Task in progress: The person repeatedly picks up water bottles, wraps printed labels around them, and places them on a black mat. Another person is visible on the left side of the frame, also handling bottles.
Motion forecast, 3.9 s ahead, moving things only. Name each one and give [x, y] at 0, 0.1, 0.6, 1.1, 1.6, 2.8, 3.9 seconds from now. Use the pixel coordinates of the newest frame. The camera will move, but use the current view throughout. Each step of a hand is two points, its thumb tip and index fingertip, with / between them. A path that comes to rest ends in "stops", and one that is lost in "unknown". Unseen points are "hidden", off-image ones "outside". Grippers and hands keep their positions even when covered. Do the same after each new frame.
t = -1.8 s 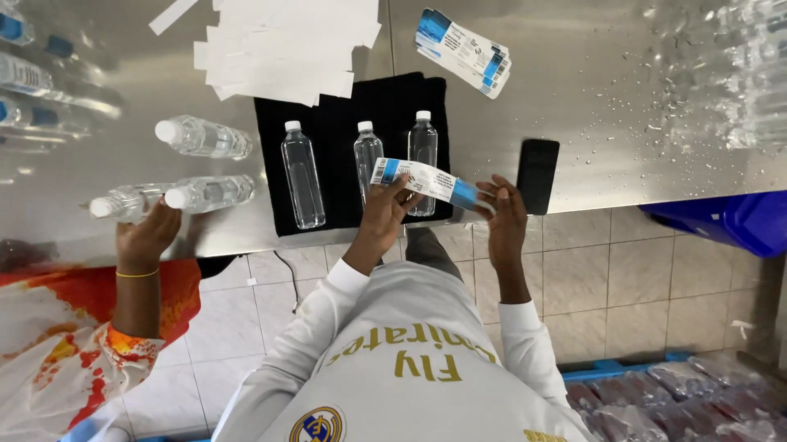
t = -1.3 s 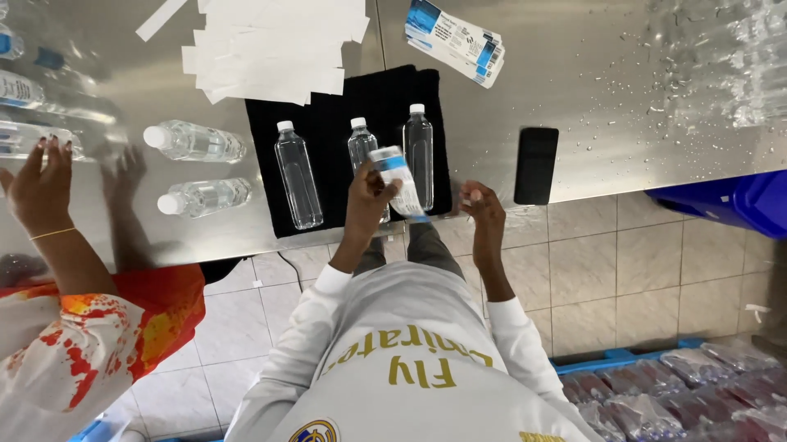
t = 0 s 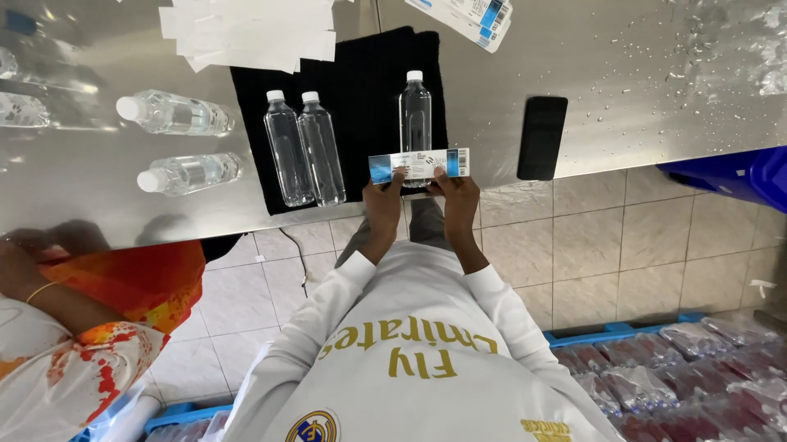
clear water bottle: [416, 128] [416, 128] [416, 128] [400, 136] [384, 138] [248, 187] [149, 157]
blue and white printed label: [419, 165] [418, 165] [420, 165] [407, 162] [392, 150] [348, 169] hidden
left hand: [400, 170]/[381, 159] [396, 166]/[362, 154] [399, 169]/[392, 161] [390, 158]/[389, 158] [382, 143]/[383, 145] [373, 205]/[343, 141] [179, 174]/[145, 198]
right hand: [436, 168]/[440, 171] [434, 167]/[439, 170] [429, 167]/[433, 170] [428, 162]/[444, 145] [389, 134]/[393, 141] [361, 187]/[353, 121] [483, 7]/outside

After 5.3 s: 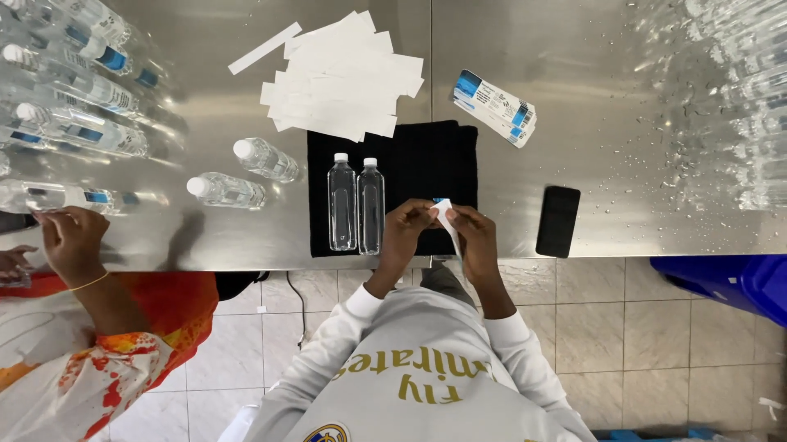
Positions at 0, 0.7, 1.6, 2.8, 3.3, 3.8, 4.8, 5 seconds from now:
clear water bottle: [370, 207] [370, 207] [370, 207] [421, 205] [445, 200] [445, 200] [442, 195] [438, 194]
blue and white printed label: [445, 219] [433, 206] [474, 165] [416, 215] [437, 212] [445, 229] [435, 221] [431, 216]
left hand: [436, 210]/[437, 203] [434, 195]/[434, 177] [370, 106]/[385, 107] [391, 201]/[385, 203] [429, 214]/[418, 208] [427, 225]/[419, 225] [427, 219]/[420, 223] [422, 214]/[417, 217]
right hand: [448, 211]/[445, 206] [451, 202]/[450, 197] [508, 183]/[505, 177] [443, 207]/[440, 200] [476, 220]/[464, 216] [466, 232]/[468, 230] [448, 221]/[463, 207] [424, 204]/[444, 203]

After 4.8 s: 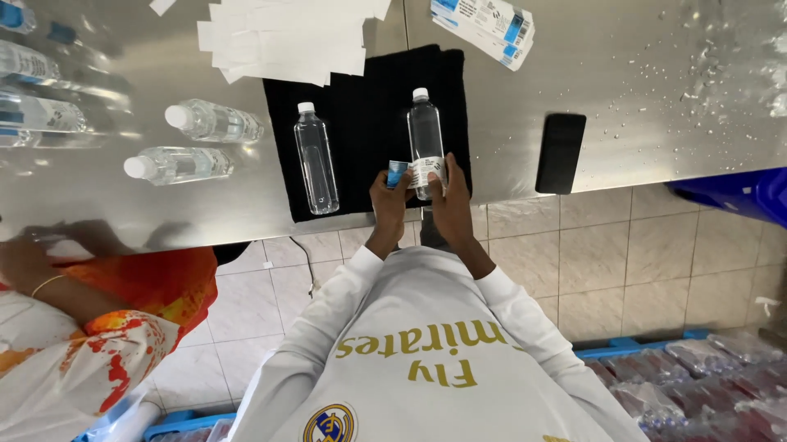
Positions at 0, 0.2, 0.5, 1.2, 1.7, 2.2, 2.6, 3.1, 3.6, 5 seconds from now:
clear water bottle: [425, 142] [421, 141] [407, 138] [187, 224] [212, 204] stops
clear water bottle: [316, 160] [316, 160] [316, 160] [335, 160] [407, 148] stops
blue and white printed label: [421, 172] [416, 166] [397, 167] [220, 217] [231, 198] hidden hidden hidden hidden hidden
blue and white printed label: hidden hidden hidden hidden [480, 18] [456, 90] [445, 152] [438, 179] [409, 172] [432, 147]
left hand: [412, 169]/[405, 175] [406, 164]/[400, 168] [377, 171]/[341, 161] [247, 204]/[207, 214] [258, 181]/[221, 198] [394, 149]/[381, 126] [426, 149]/[423, 142] [424, 173]/[427, 172] [400, 147]/[405, 145] [421, 185]/[418, 152]
right hand: [433, 173]/[450, 153] [406, 155]/[430, 149] [399, 169]/[404, 146] [341, 188]/[326, 163] [488, 41]/[485, 26] [491, 94]/[485, 82] [443, 160]/[452, 134] [449, 169]/[448, 162] [457, 180]/[458, 160] [439, 162]/[439, 145]

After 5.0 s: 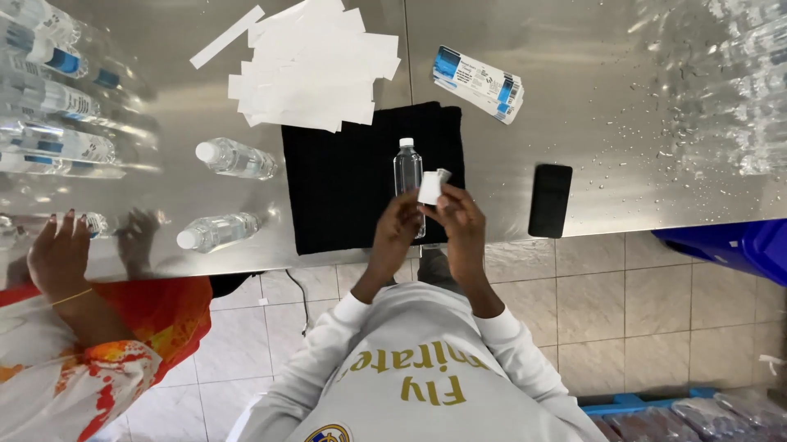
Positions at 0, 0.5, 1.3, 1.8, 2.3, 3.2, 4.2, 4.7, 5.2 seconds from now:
clear water bottle: [408, 184] [408, 184] [408, 184] [408, 184] [409, 186] [373, 183] [190, 216] [125, 176] hidden
clear water bottle: [237, 158] [237, 158] [237, 158] [237, 158] [237, 158] [237, 158] [230, 163] [150, 156] hidden
blue and white printed label: [432, 187] [403, 209] [411, 219] [412, 219] [406, 215] [360, 206] hidden hidden hidden
left hand: [421, 222]/[419, 191] [390, 218]/[386, 212] [397, 223]/[391, 241] [398, 223]/[389, 246] [402, 213]/[397, 225] [359, 210]/[358, 220] [239, 211]/[204, 205] [184, 179]/[157, 184] [334, 191]/[306, 180]
right hand: [438, 200]/[439, 185] [434, 216]/[433, 214] [438, 216]/[446, 212] [438, 212]/[446, 207] [431, 214]/[444, 201] [370, 208]/[370, 194] [250, 181]/[231, 144] [179, 180]/[167, 136] [505, 177]/[512, 161]

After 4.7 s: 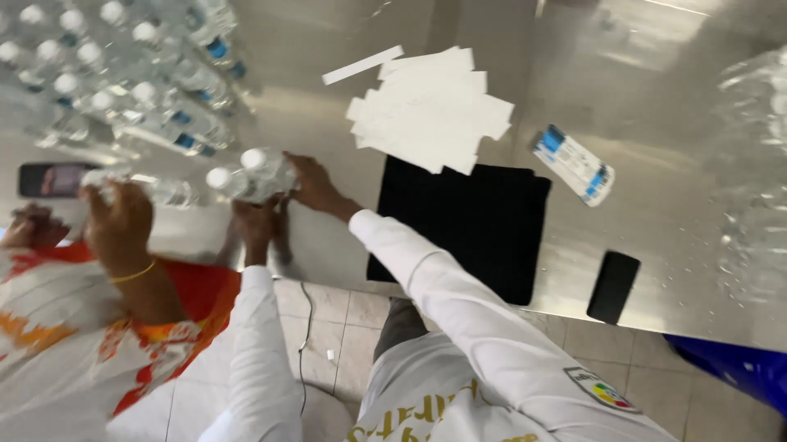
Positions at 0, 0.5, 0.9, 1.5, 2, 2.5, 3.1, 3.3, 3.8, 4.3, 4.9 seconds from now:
clear water bottle: [240, 183] hidden hidden hidden hidden [244, 208] stops
clear water bottle: [271, 171] hidden hidden hidden hidden [271, 189] stops
clear water bottle: hidden hidden hidden outside outside [468, 257] [396, 230] [396, 241] stops
clear water bottle: hidden hidden hidden outside outside [487, 260] [432, 249] [447, 250] [460, 249] stops
clear water bottle: hidden hidden hidden outside outside [510, 263] [527, 255] stops
blue and white printed label: hidden hidden hidden hidden hidden hidden hidden hidden hidden [594, 175] [561, 269]
left hand: [282, 195]/[252, 193] [446, 250]/[429, 235] [785, 272]/[780, 241] outside [780, 303]/[775, 258] [492, 260]/[452, 253] [413, 248]/[411, 217] [450, 256]/[438, 228] [448, 262]/[442, 240] [525, 253]/[521, 236] [556, 264]/[556, 251]
right hand: [278, 195]/[281, 152] [600, 272]/[608, 258] outside outside outside [511, 270]/[501, 254] [521, 265]/[538, 259] [523, 264]/[542, 256] [568, 259]/[575, 241] [604, 223]/[602, 213] [565, 271]/[573, 256]

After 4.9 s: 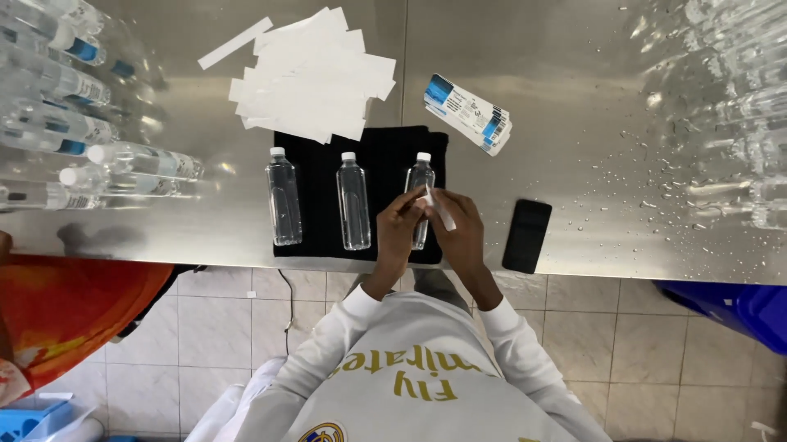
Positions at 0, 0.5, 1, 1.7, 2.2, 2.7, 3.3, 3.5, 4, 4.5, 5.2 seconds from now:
blue and white printed label: [438, 207] [346, 206] [355, 224] [376, 228] [451, 175] [400, 182] [413, 228] [415, 230] [413, 229] [402, 221] [391, 198]
white backing paper strip: hidden hidden hidden hidden [315, 105] [299, 110] hidden hidden hidden hidden hidden
left hand: [421, 201]/[425, 189] [305, 186]/[310, 182] [326, 206]/[321, 190] [357, 199]/[374, 194] [274, 89]/[281, 100] [404, 217]/[401, 194] [398, 227]/[388, 235] [400, 231]/[387, 244] [398, 234]/[390, 244] [402, 221]/[396, 227] [370, 223]/[352, 204]
right hand: [428, 207]/[434, 191] [379, 249]/[383, 247] [352, 213]/[360, 208] [366, 204]/[370, 199] [488, 189]/[485, 188] [408, 204]/[403, 190] [437, 235]/[439, 236] [436, 231]/[440, 232] [433, 230]/[435, 233] [434, 227]/[443, 218] [389, 213]/[403, 183]

